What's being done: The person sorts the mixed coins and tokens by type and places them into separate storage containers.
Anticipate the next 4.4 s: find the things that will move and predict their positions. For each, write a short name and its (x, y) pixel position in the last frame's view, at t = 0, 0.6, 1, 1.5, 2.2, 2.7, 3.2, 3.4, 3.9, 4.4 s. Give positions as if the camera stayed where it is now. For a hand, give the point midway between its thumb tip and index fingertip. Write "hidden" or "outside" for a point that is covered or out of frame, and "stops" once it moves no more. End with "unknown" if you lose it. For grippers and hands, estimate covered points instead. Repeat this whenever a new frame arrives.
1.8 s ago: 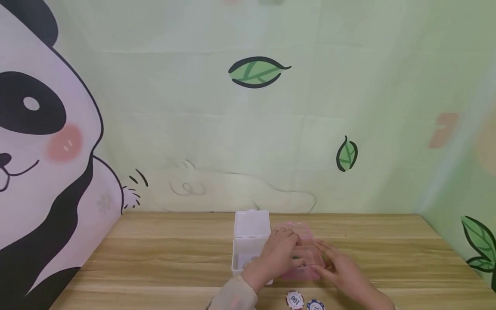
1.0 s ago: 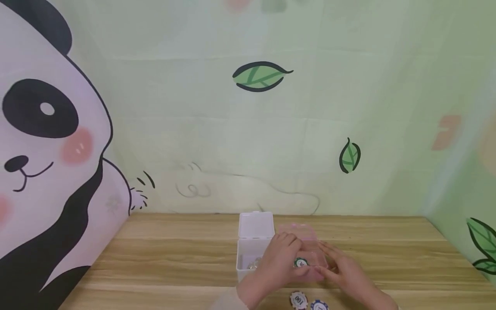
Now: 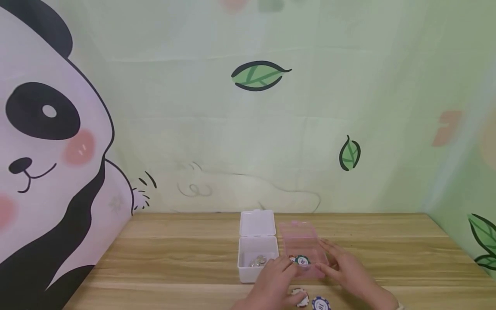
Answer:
white 100 poker chip: (300, 297) (300, 297) (300, 297) (300, 297) (300, 298) (301, 297) (301, 289) (301, 285) (300, 269) (301, 254)
left hand: (297, 273) (296, 285) (295, 286) (296, 286) (294, 288) (295, 286) (295, 278) (295, 274) (294, 259) (295, 247)

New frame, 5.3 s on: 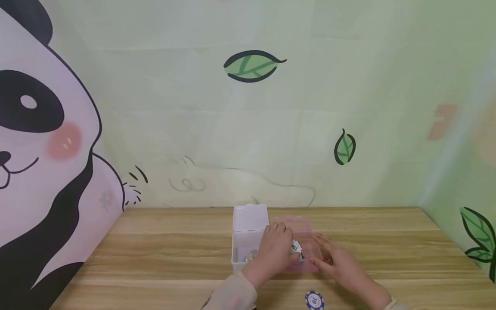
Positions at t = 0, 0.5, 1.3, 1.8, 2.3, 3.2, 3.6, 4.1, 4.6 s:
white 100 poker chip: (295, 247) hidden hidden hidden hidden (288, 259) stops
left hand: (288, 240) (288, 240) (292, 243) (296, 250) (298, 264) (303, 287) (304, 289) (306, 290) (307, 291)

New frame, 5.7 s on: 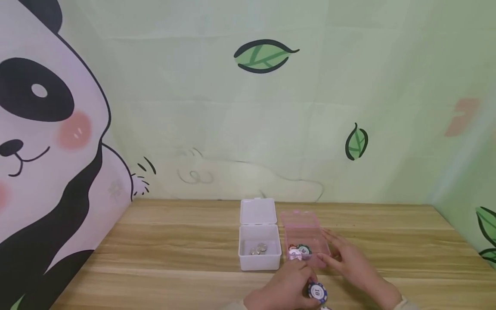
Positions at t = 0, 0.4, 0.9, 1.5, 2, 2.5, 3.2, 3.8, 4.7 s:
blue 10 poker chip: (317, 292) (318, 291) (319, 286) (314, 273) (308, 255) (309, 245) (310, 250) stops
left hand: (309, 283) (310, 281) (312, 276) (308, 263) (299, 248) (300, 237) (302, 234) (303, 236) (313, 262)

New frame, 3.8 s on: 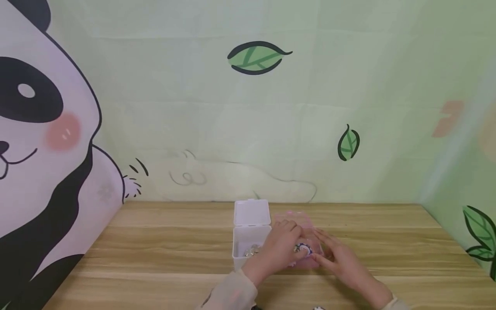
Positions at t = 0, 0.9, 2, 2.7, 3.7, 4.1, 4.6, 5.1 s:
white 500 poker chip: (319, 308) (319, 308) (319, 308) (319, 308) (320, 308) (320, 306) (316, 298) (311, 281)
left hand: (297, 236) (307, 262) (311, 294) (312, 299) (310, 297) (309, 294) (308, 287) (304, 268)

